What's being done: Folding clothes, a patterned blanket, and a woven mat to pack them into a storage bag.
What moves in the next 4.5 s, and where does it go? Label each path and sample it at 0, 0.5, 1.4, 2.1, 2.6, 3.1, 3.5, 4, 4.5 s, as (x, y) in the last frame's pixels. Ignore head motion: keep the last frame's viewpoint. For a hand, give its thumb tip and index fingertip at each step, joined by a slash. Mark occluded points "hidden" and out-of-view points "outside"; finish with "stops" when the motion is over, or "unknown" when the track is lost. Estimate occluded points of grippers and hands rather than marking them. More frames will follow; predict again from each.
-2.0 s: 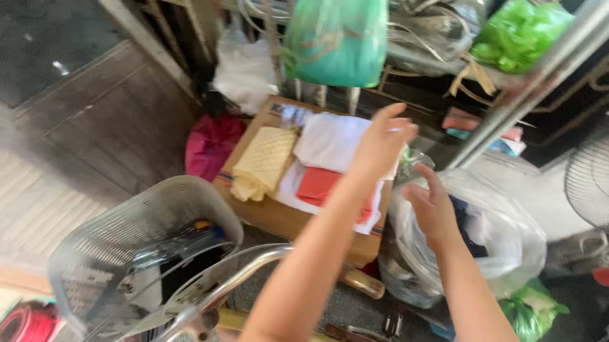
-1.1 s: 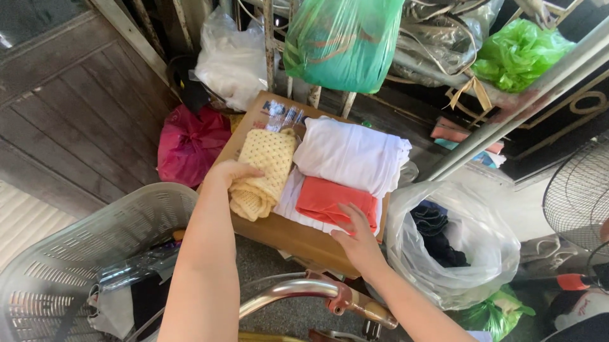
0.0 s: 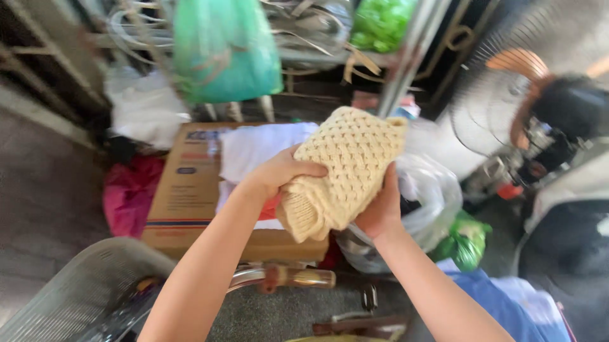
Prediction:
cream knitted garment: (343, 171) (424, 187) (412, 169) (410, 188) (403, 185) (406, 175) (408, 164) (411, 164) (407, 170)
large translucent white plastic bag: (414, 204) (414, 204) (372, 198) (359, 204) (368, 194) (367, 195) (369, 191) (373, 187) (376, 186)
left hand: (325, 173)/(333, 150) (414, 163)/(406, 180) (403, 172)/(376, 162) (406, 190)/(392, 183) (399, 181)/(384, 177) (406, 164)/(385, 160) (411, 164)/(390, 156) (413, 171)/(395, 159) (399, 166)/(396, 163)
right hand: (389, 156)/(346, 145) (427, 189)/(410, 188) (430, 177)/(433, 158) (404, 169)/(403, 158) (406, 140)/(410, 138) (411, 174)/(430, 139) (429, 172)/(429, 145) (428, 166)/(431, 143) (429, 166)/(433, 145)

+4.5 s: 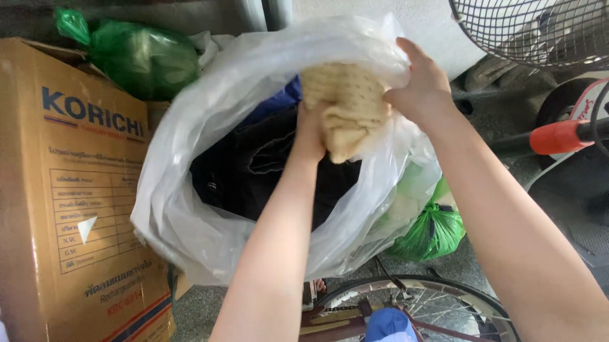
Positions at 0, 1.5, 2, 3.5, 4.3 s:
cream knitted garment: (345, 106) (336, 116) stops
large translucent white plastic bag: (284, 152) (300, 175) stops
left hand: (330, 98)/(329, 86) (290, 106)/(278, 93) (238, 125)/(249, 117) outside outside
right hand: (388, 99)/(401, 38) (376, 98)/(410, 25) (283, 207)/(280, 166) outside unknown

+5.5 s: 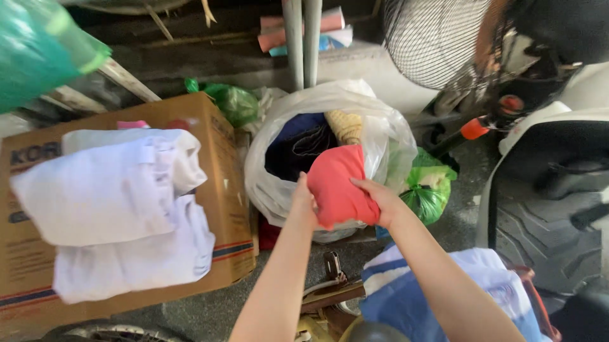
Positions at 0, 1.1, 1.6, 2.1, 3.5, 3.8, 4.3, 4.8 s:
folded coral red cloth: (341, 186) (307, 125) stops
folded lavender-white shirt: (97, 192) (97, 192) (97, 192) (97, 192) (98, 206) (59, 214) (34, 211) (149, 292)
left hand: (304, 174)/(319, 182) (289, 159)/(293, 155) (263, 177)/(267, 164) (65, 189)/(65, 162) (71, 223)/(100, 215) (5, 228)/(50, 205) outside/(26, 202) (24, 331)/(99, 233)
right hand: (354, 180)/(345, 181) (318, 133)/(318, 127) (306, 155)/(303, 142) (202, 172)/(194, 173) (101, 214)/(125, 199) (90, 225)/(109, 207) (134, 254)/(178, 195) (175, 298)/(224, 221)

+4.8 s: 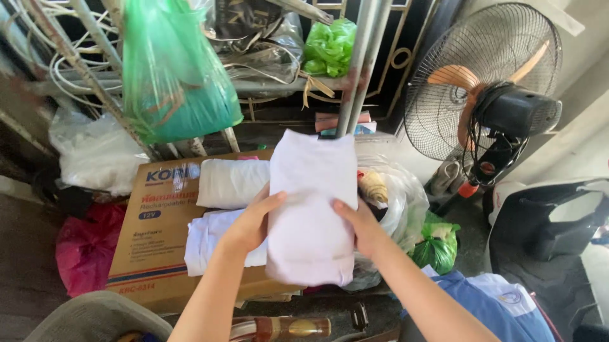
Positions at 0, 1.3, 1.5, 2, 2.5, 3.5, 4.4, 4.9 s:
folded lavender-white shirt: (312, 207) (360, 197) (348, 201) (318, 208) (326, 203) (331, 200) stops
folded lavender-white garment: (214, 242) (214, 242) (214, 242) (214, 242) (214, 242) (214, 242) (233, 244) (235, 207)
large translucent white plastic bag: (385, 214) (362, 202) (363, 202) (367, 192) (367, 193) (367, 206) stops
left hand: (285, 195)/(290, 176) (329, 226)/(332, 217) (329, 229)/(330, 220) (325, 227)/(325, 227) (331, 230)/(330, 230) (307, 234)/(305, 227) (197, 232)/(182, 232) (213, 197)/(225, 195)
right hand: (334, 203)/(335, 190) (366, 178)/(358, 186) (348, 182)/(341, 190) (316, 195)/(325, 189) (324, 205)/(339, 187) (319, 213)/(314, 204) (254, 247)/(256, 246) (282, 214)/(274, 213)

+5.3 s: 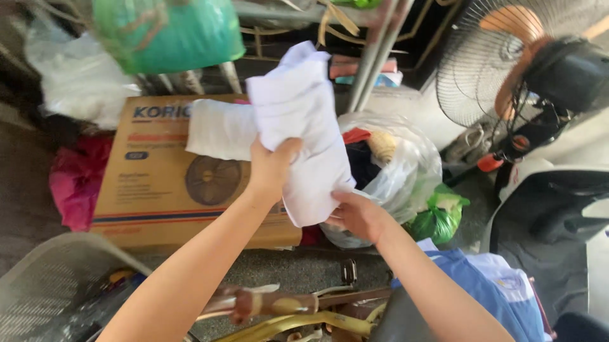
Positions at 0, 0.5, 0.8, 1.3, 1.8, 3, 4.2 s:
folded lavender-white garment: (303, 133) (393, 129) (382, 149) (387, 163) (377, 172) (376, 157) (390, 148)
rolled white garment with pink trim: (224, 130) (224, 130) (224, 130) (224, 130) (224, 130) (224, 130) (242, 130)
large translucent white plastic bag: (385, 176) (385, 176) (378, 161) (387, 153) (392, 147) (399, 143) (393, 171)
left hand: (293, 140)/(289, 126) (380, 155)/(383, 125) (378, 159)/(379, 147) (391, 159)/(386, 158) (381, 166)/(376, 157) (396, 181)/(399, 167) (241, 137)/(236, 152)
right hand: (337, 193)/(327, 193) (397, 179)/(393, 169) (402, 179)/(391, 174) (423, 177)/(421, 180) (426, 174)/(424, 176) (426, 176)/(422, 174) (354, 185)/(351, 172)

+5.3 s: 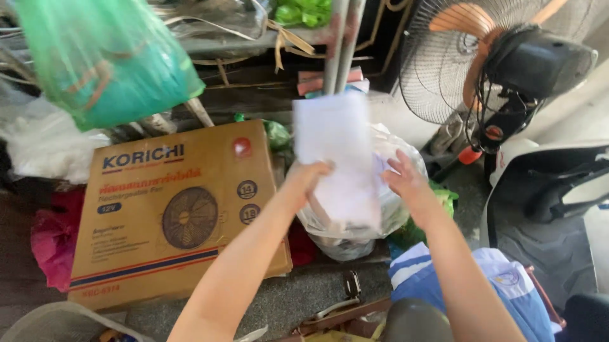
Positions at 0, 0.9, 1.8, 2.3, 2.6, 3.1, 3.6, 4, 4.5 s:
rolled white garment with pink trim: (336, 160) (351, 153) (343, 207) (349, 194) (349, 197) (343, 199) (349, 199) (349, 199) hidden
large translucent white plastic bag: (366, 199) (363, 170) (354, 173) (354, 176) (354, 176) (354, 177) (354, 182) (359, 185) (359, 185)
left hand: (329, 170)/(328, 164) (374, 231)/(357, 192) (361, 231)/(362, 232) (365, 229)/(365, 229) (368, 232)/(366, 230) (365, 238)/(365, 234) (376, 231)/(367, 215) (387, 246)/(369, 215) (331, 337)/(310, 293)
right hand: (388, 173)/(398, 152) (370, 172)/(366, 142) (357, 207)/(347, 209) (357, 212)/(328, 195) (352, 216)/(331, 215) (344, 214)/(325, 212) (366, 208)/(362, 194) (414, 239)/(405, 223) (361, 288)/(343, 273)

